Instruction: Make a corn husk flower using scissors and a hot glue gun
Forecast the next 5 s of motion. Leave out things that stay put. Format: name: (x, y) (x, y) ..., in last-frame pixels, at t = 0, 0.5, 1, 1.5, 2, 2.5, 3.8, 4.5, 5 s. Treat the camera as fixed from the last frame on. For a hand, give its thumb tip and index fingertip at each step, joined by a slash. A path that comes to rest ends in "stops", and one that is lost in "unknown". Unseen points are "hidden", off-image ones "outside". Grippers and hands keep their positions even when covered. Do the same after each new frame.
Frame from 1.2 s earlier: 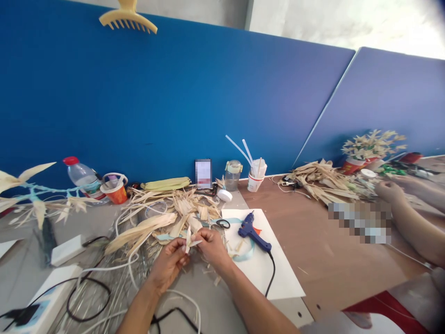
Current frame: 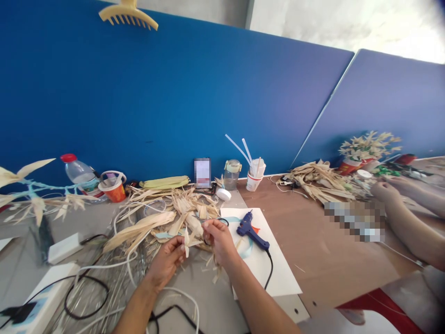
small corn husk flower: (186, 241) (184, 240) (190, 245) (189, 251) (184, 241) (179, 239) (173, 239) stops
blue hot glue gun: (250, 230) (250, 230) (250, 230) (250, 230) (250, 230) (247, 232) (239, 209) (208, 223) (216, 221)
light blue ribbon strip: (245, 249) (245, 249) (245, 249) (245, 249) (245, 249) (245, 249) (228, 228) (197, 232) (192, 232)
left hand: (187, 245)/(187, 246) (185, 243)/(184, 244) (189, 244)/(189, 247) (188, 249)/(188, 252) (184, 243)/(182, 244) (181, 243)/(180, 244) (175, 244)/(172, 240) (174, 245)/(174, 244) (171, 242)/(172, 241)
right hand: (205, 224)/(206, 229) (207, 223)/(207, 222) (200, 233)/(202, 234) (210, 230)/(215, 232) (223, 210)/(216, 217) (248, 223)/(249, 218) (231, 218)/(235, 211) (204, 233)/(208, 223) (219, 232)/(209, 229)

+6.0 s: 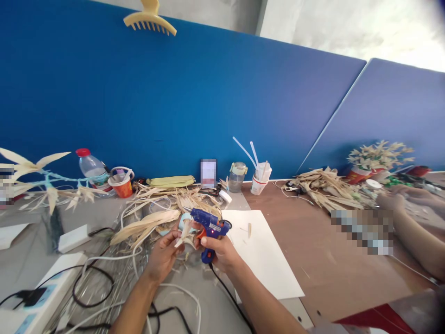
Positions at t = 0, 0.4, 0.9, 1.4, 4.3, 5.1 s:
small corn husk flower: (184, 238) (184, 234) (181, 231) (176, 227) hidden (175, 233)
blue hot glue gun: (211, 225) (209, 227) (209, 228) (210, 227) (209, 234) (208, 234)
right hand: (201, 241)/(196, 229) (199, 243)/(195, 227) (199, 242)/(194, 227) (201, 238)/(195, 225) (209, 248)/(208, 248) (207, 251)/(207, 250)

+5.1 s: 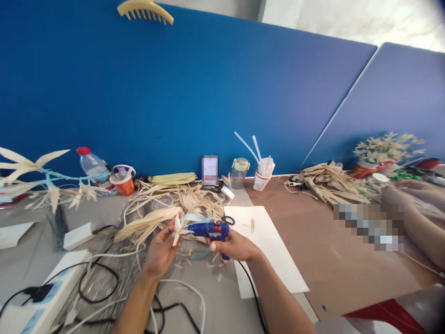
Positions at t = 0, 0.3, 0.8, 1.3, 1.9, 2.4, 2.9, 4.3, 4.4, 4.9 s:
blue hot glue gun: (211, 231) (211, 233) (210, 233) (211, 231) (208, 236) (209, 234) (224, 212) (246, 231) stops
left hand: (179, 233)/(180, 227) (179, 233)/(181, 226) (179, 232)/(179, 226) (178, 232)/(178, 228) (177, 230)/(178, 217) (176, 230)/(178, 216) (177, 231)/(174, 229) (178, 236)/(181, 224) stops
right hand: (210, 247)/(210, 246) (210, 250)/(208, 246) (208, 251)/(201, 244) (208, 247)/(207, 246) (202, 256)/(207, 247) (203, 252)/(207, 242) (217, 219)/(219, 218) (183, 236)/(179, 235) stops

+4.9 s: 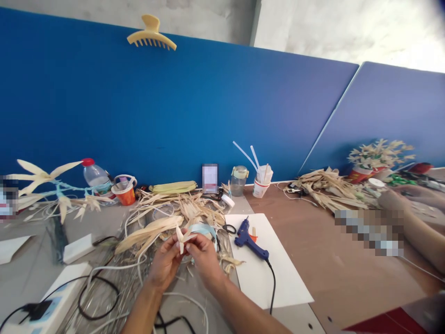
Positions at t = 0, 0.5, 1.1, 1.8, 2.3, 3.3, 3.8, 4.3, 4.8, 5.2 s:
small corn husk flower: (182, 239) (183, 240) (180, 236) (176, 232) (177, 233) (178, 232) (183, 236) (193, 243) stops
light blue ribbon strip: (204, 229) (203, 231) (202, 232) (200, 230) (199, 231) (199, 232) (198, 235) (203, 255) stops
left hand: (183, 242)/(185, 233) (183, 240)/(184, 235) (178, 237)/(176, 237) (178, 237)/(175, 234) (179, 237)/(177, 236) (179, 237)/(177, 235) (184, 239)/(184, 243) (192, 243)/(191, 250) (193, 247)/(189, 255) (190, 246)/(187, 251)
right hand: (186, 247)/(184, 245) (185, 246)/(181, 243) (181, 253)/(178, 239) (183, 247)/(179, 236) (183, 251)/(176, 239) (184, 247)/(182, 242) (195, 232)/(192, 234) (201, 228)/(203, 235) (203, 230)/(202, 235) (211, 224)/(204, 223)

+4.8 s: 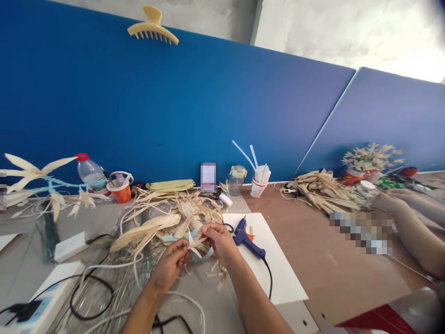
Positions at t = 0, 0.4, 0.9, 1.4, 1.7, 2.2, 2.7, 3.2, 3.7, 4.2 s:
small corn husk flower: (192, 244) (190, 242) (191, 243) (190, 240) (189, 237) (184, 235) (181, 233) (179, 229) (174, 227) (172, 227)
light blue ribbon strip: (200, 254) (199, 254) (200, 254) (200, 252) (198, 237) (194, 232) (191, 232) (189, 233) (188, 235) (188, 238)
left hand: (191, 246)/(187, 254) (188, 244)/(185, 250) (190, 244)/(187, 250) (188, 245)/(189, 246) (186, 242)/(187, 244) (185, 238)/(184, 241) (182, 236)/(180, 241) (181, 237)/(179, 238) (173, 233)/(173, 238) (175, 233)/(172, 240)
right hand: (201, 228)/(200, 234) (210, 222)/(202, 221) (201, 231)/(203, 218) (212, 219)/(206, 217) (204, 227)/(202, 218) (205, 226)/(203, 220) (199, 230)/(198, 224) (194, 236)/(195, 227) stops

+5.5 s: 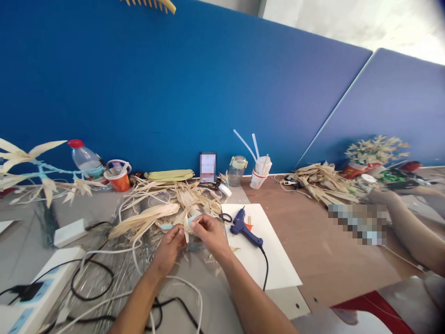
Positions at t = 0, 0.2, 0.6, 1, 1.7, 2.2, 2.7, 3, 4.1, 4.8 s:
small corn husk flower: (184, 226) (186, 228) (177, 222) (173, 221) (163, 217) (166, 217) (168, 217) (166, 216) (171, 218) (168, 214)
black-handled scissors: (222, 218) (222, 218) (222, 218) (222, 218) (209, 223) (211, 220) (229, 193) (223, 194) (211, 231) (213, 234)
light blue ribbon strip: (194, 221) (194, 220) (197, 222) (195, 224) (189, 225) (191, 224) (194, 211) (187, 229) (178, 234) (175, 233)
right hand: (192, 223)/(193, 227) (194, 222)/(196, 227) (222, 204)/(224, 216) (224, 203)/(223, 199) (210, 226)/(214, 206) (208, 226)/(212, 210) (224, 191)/(223, 182) (225, 191)/(216, 191) (206, 239)/(198, 231) (212, 244)/(204, 237)

